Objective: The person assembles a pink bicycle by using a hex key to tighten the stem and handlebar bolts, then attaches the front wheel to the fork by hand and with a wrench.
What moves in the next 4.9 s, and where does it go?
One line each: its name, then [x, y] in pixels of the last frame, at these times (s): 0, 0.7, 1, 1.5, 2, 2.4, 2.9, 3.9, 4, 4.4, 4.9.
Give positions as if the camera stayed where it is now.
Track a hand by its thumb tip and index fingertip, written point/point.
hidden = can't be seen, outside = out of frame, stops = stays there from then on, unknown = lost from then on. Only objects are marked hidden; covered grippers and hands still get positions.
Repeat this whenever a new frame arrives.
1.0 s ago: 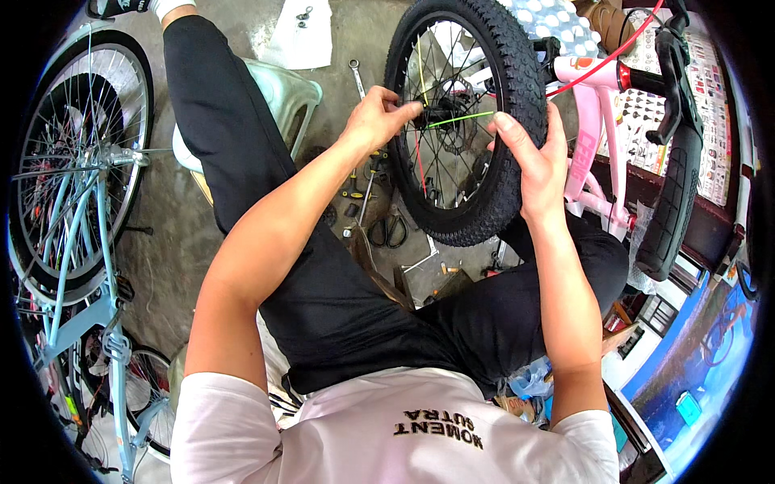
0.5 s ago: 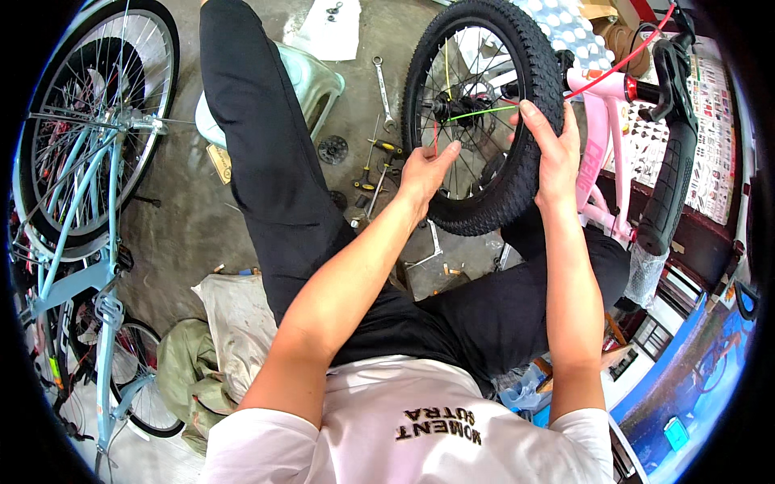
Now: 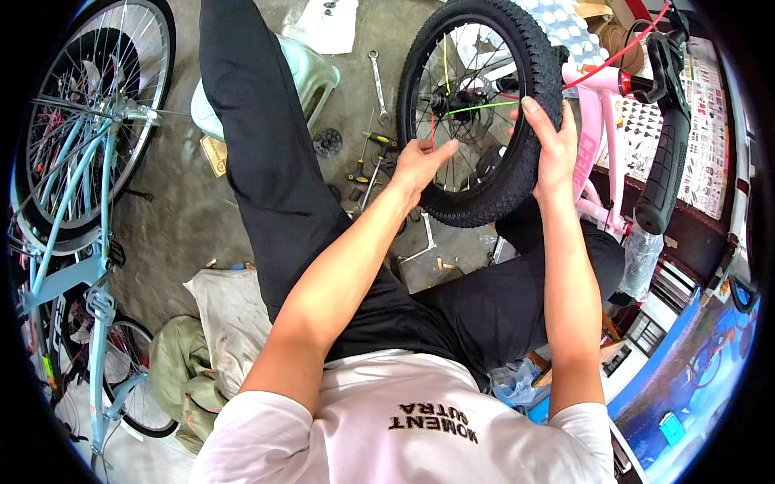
black knobby bicycle wheel with colored spokes: [478, 111] [479, 113] [478, 112] [482, 114] [475, 110] [490, 117] [492, 120] [413, 111] [412, 110] [400, 100] [398, 84]
left hand: [454, 143]/[434, 149] [465, 154]/[456, 166] [462, 150]/[457, 160] [436, 147]/[432, 139] [432, 143]/[421, 135] [430, 134]/[421, 119] [423, 175]/[416, 161] [384, 107]/[379, 108] [380, 106]/[377, 104] [362, 100]/[369, 98] [367, 88]/[376, 87]
right hand: [526, 100]/[531, 97] [529, 99]/[533, 96] [527, 99]/[531, 96] [533, 97]/[536, 96] [527, 91]/[531, 89] [542, 109]/[557, 103] [552, 115]/[577, 118] [440, 148]/[452, 106] [437, 149]/[447, 104] [428, 148]/[450, 100] [430, 133]/[462, 107]

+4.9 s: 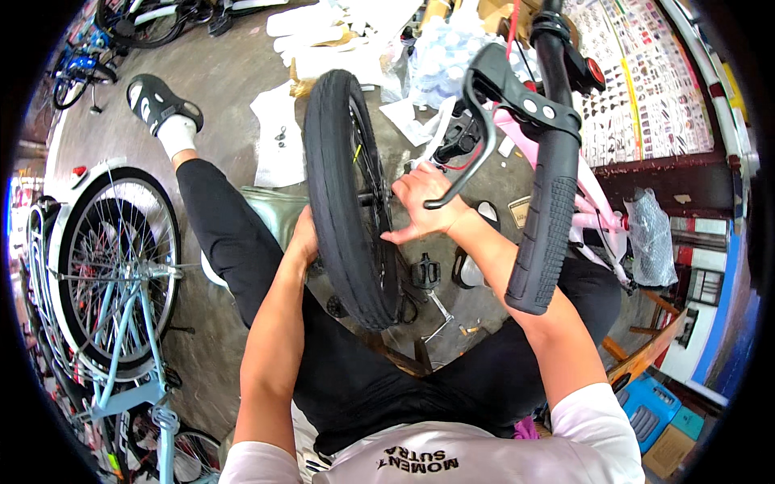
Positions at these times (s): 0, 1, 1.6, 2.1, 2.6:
black knobby bicycle wheel with colored spokes: [351, 200] [389, 198] [390, 199] stops
left hand: [331, 211]/[340, 204] [347, 194]/[347, 217] [349, 194]/[350, 216] stops
right hand: [389, 236]/[410, 199] [404, 164]/[413, 206] [404, 164]/[416, 205] [402, 168]/[418, 199] [407, 170]/[416, 198]

